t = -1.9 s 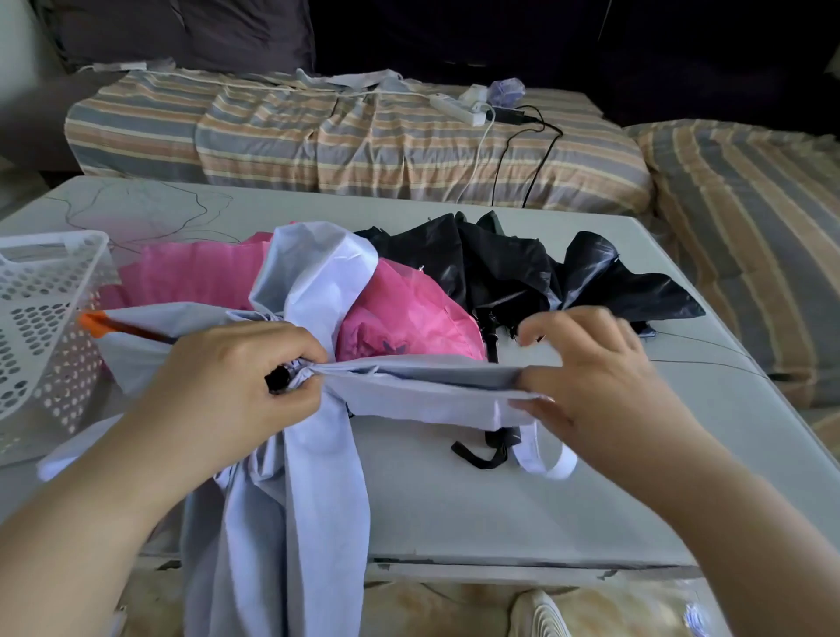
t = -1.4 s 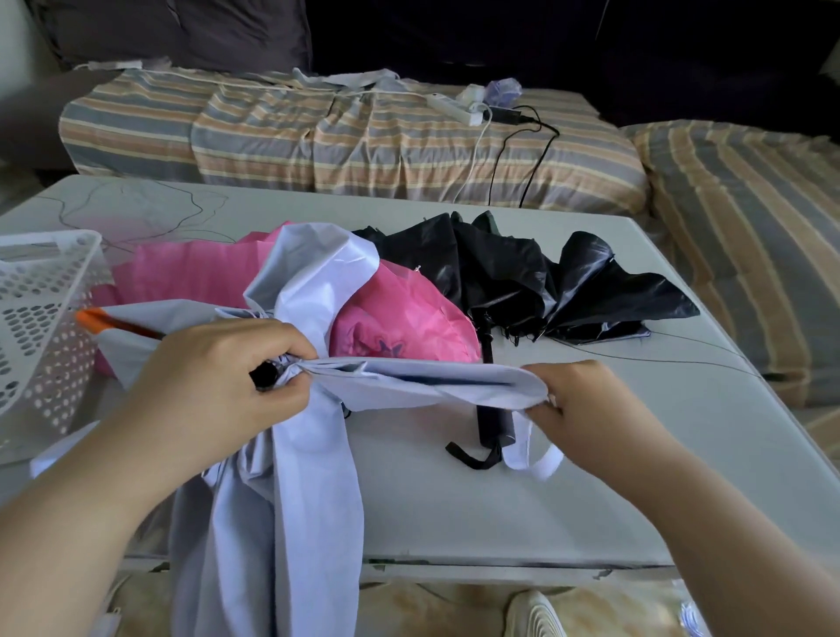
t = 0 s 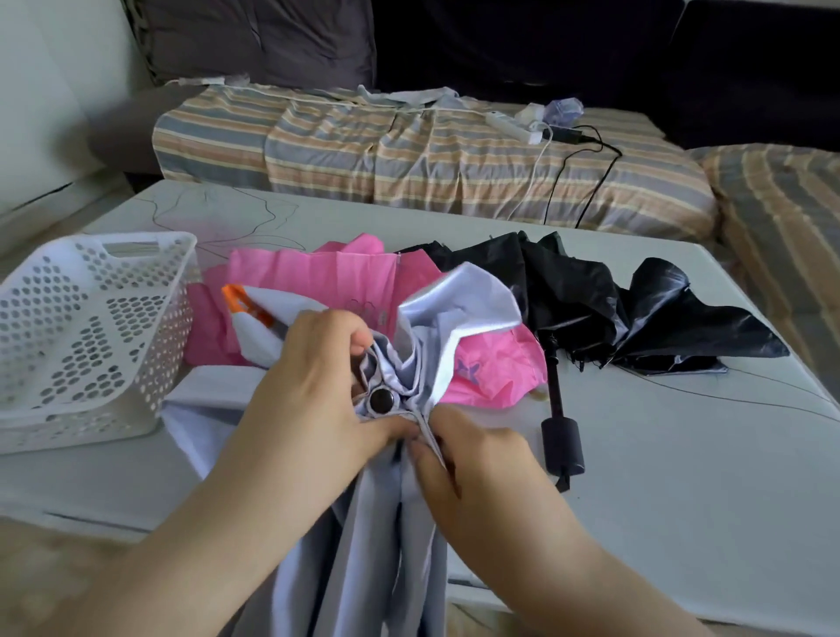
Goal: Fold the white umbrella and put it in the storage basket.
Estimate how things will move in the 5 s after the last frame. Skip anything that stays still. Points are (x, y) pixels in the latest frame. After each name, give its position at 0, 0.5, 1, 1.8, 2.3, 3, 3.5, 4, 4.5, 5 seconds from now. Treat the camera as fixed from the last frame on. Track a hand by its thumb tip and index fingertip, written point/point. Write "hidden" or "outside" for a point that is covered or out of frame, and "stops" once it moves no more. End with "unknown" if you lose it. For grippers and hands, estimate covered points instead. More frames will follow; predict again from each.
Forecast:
left hand: (418, 431)/(375, 352) (410, 429)/(413, 377) (392, 446)/(424, 387) (367, 423)/(416, 405) (352, 428)/(445, 386) (361, 410)/(441, 410) (409, 408)/(439, 405) (417, 415)/(433, 391) (417, 430)/(436, 384) (414, 425)/(428, 392)
right hand: (407, 433)/(444, 465) (426, 450)/(404, 467) (431, 472)/(385, 458) (490, 464)/(506, 425) (437, 420)/(439, 421) (462, 405)/(440, 395) (459, 399)/(443, 403) (468, 392)/(457, 406) (446, 436)/(417, 417) (510, 423)/(493, 433)

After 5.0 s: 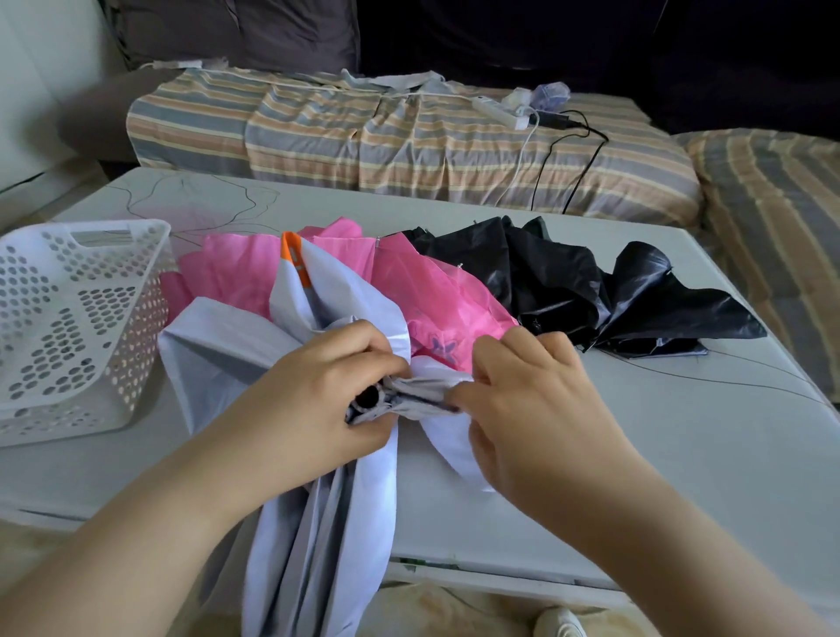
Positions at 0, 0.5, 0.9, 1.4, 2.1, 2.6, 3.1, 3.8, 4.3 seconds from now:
white folding umbrella: (367, 414) (367, 414) (367, 412) (361, 417) (369, 423) (362, 426) (366, 422) (363, 432) (355, 413)
left hand: (391, 410)/(406, 377) (391, 411)/(410, 372) (386, 404)/(401, 376) (387, 400)/(396, 368) (384, 393)/(389, 390) (377, 410)/(386, 405) (383, 403)/(392, 396) (383, 415)/(394, 407) (393, 407)/(350, 337)
right hand: (487, 406)/(471, 416) (447, 431)/(390, 390) (465, 392)/(449, 387) (445, 425)/(441, 401) (458, 455)/(467, 462) (502, 440)/(505, 444) (540, 461)/(559, 422) (485, 522)/(477, 418) (417, 419)/(379, 354)

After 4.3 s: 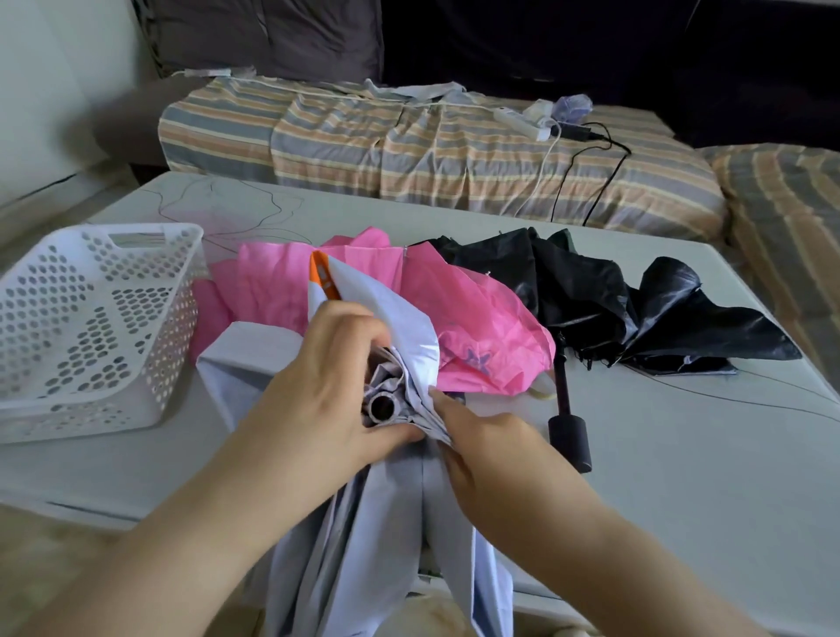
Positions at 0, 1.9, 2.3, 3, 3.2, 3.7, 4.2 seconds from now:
white folding umbrella: (388, 423) hidden (470, 363) (534, 354) (537, 353) (546, 368) (529, 372)

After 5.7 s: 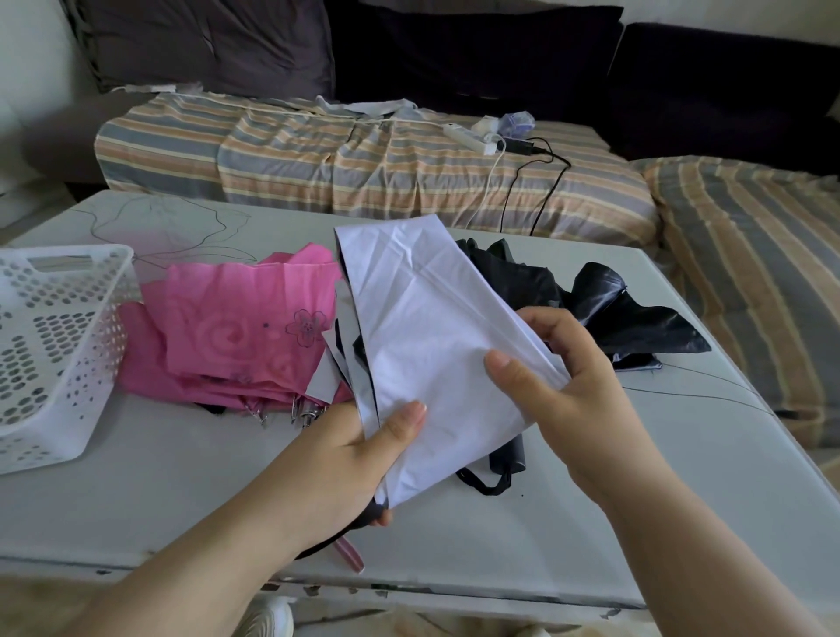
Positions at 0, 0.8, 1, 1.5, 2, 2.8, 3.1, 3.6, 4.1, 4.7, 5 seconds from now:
white folding umbrella: (430, 361) (437, 375) (438, 372) (442, 375) (445, 387) (447, 347) (454, 363) (484, 343) (510, 343) (531, 333) (506, 339)
left hand: (427, 403)/(397, 467) (430, 421)/(378, 486) (433, 402)/(384, 477) (414, 406)/(381, 463) (423, 423)/(438, 456) (432, 404)/(454, 402) (465, 443)/(474, 405) (479, 437)/(505, 448) (508, 478)/(503, 457) (514, 544)/(525, 536) (535, 521)/(519, 486)
right hand: (482, 357)/(496, 325) (490, 342)/(542, 388) (482, 350)/(501, 334) (502, 374)/(480, 335) (506, 352)/(534, 375) (452, 372)/(451, 370) (443, 379)/(440, 360) (478, 360)/(477, 334) (503, 362)/(506, 332) (527, 360)/(534, 328) (504, 365)/(510, 328)

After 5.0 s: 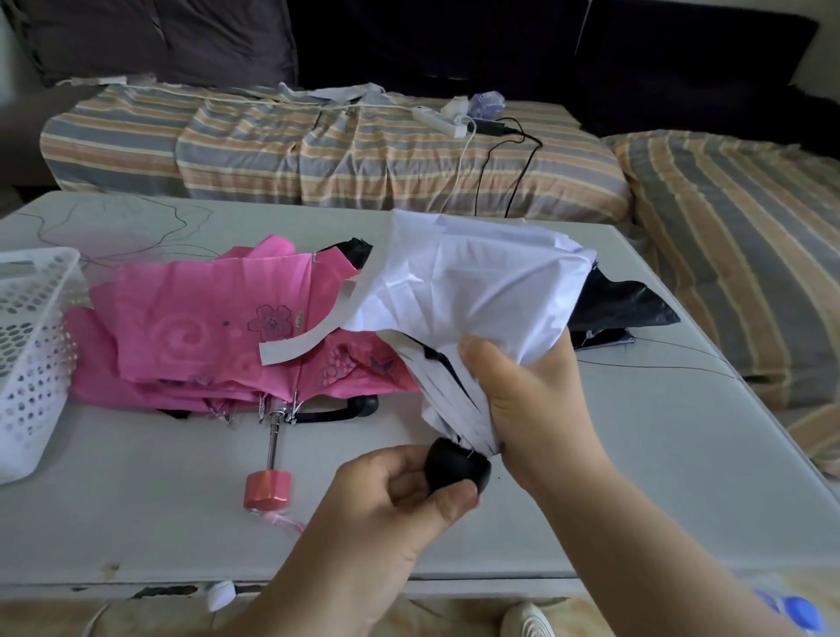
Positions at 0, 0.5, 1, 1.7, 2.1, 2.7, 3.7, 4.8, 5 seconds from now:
white folding umbrella: (466, 322) (462, 317) (433, 335) (450, 373) (447, 366) (429, 345) (404, 335) (404, 333) (409, 337)
left hand: (497, 505)/(485, 470) (486, 470)/(464, 443) (423, 399)/(442, 460) (449, 437)/(439, 476) (455, 418)/(433, 480) (405, 413)/(422, 470) (381, 389)/(366, 457) (398, 413)/(371, 446) (382, 403)/(387, 451)
right hand: (467, 348)/(473, 310) (461, 349)/(460, 317) (422, 359)/(434, 337) (485, 339)/(480, 315) (483, 328)/(485, 302) (511, 317)/(508, 296) (484, 320)/(481, 335) (474, 323)/(475, 307) (479, 322)/(488, 330)

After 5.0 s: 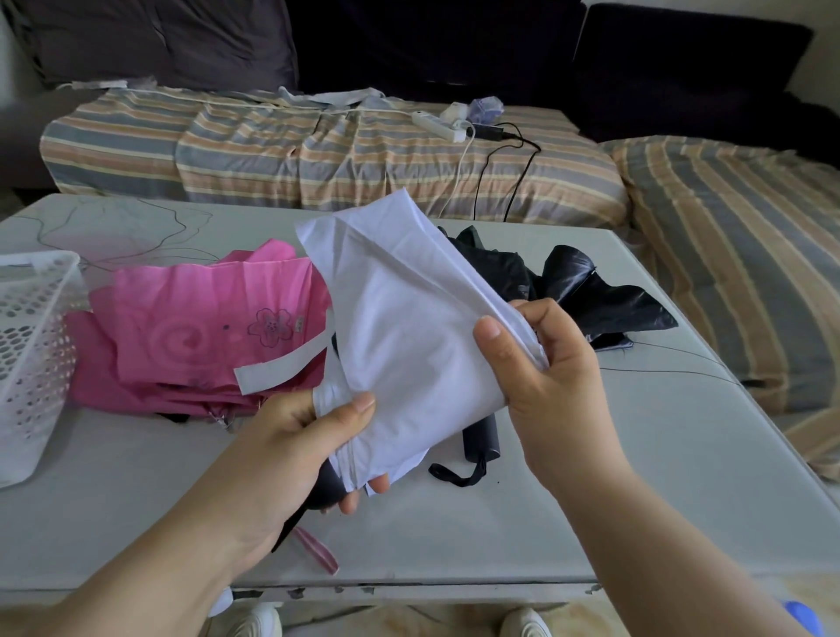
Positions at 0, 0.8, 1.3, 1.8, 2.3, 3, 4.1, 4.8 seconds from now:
white folding umbrella: (409, 341) (403, 347) (396, 342) (402, 343) (405, 353) (418, 362) (404, 348) (419, 371)
left hand: (382, 407)/(387, 455) (388, 428)/(379, 462) (378, 425)/(376, 466) (387, 439)/(381, 474) (397, 443)/(379, 486) (408, 448)/(399, 482) (396, 423)/(385, 489) (403, 437)/(392, 498)
right hand: (479, 327)/(487, 334) (479, 327)/(483, 323) (477, 324)/(481, 306) (476, 320)/(518, 351) (474, 319)/(466, 334) (492, 322)/(523, 359) (494, 316)/(474, 347) (488, 335)/(501, 338)

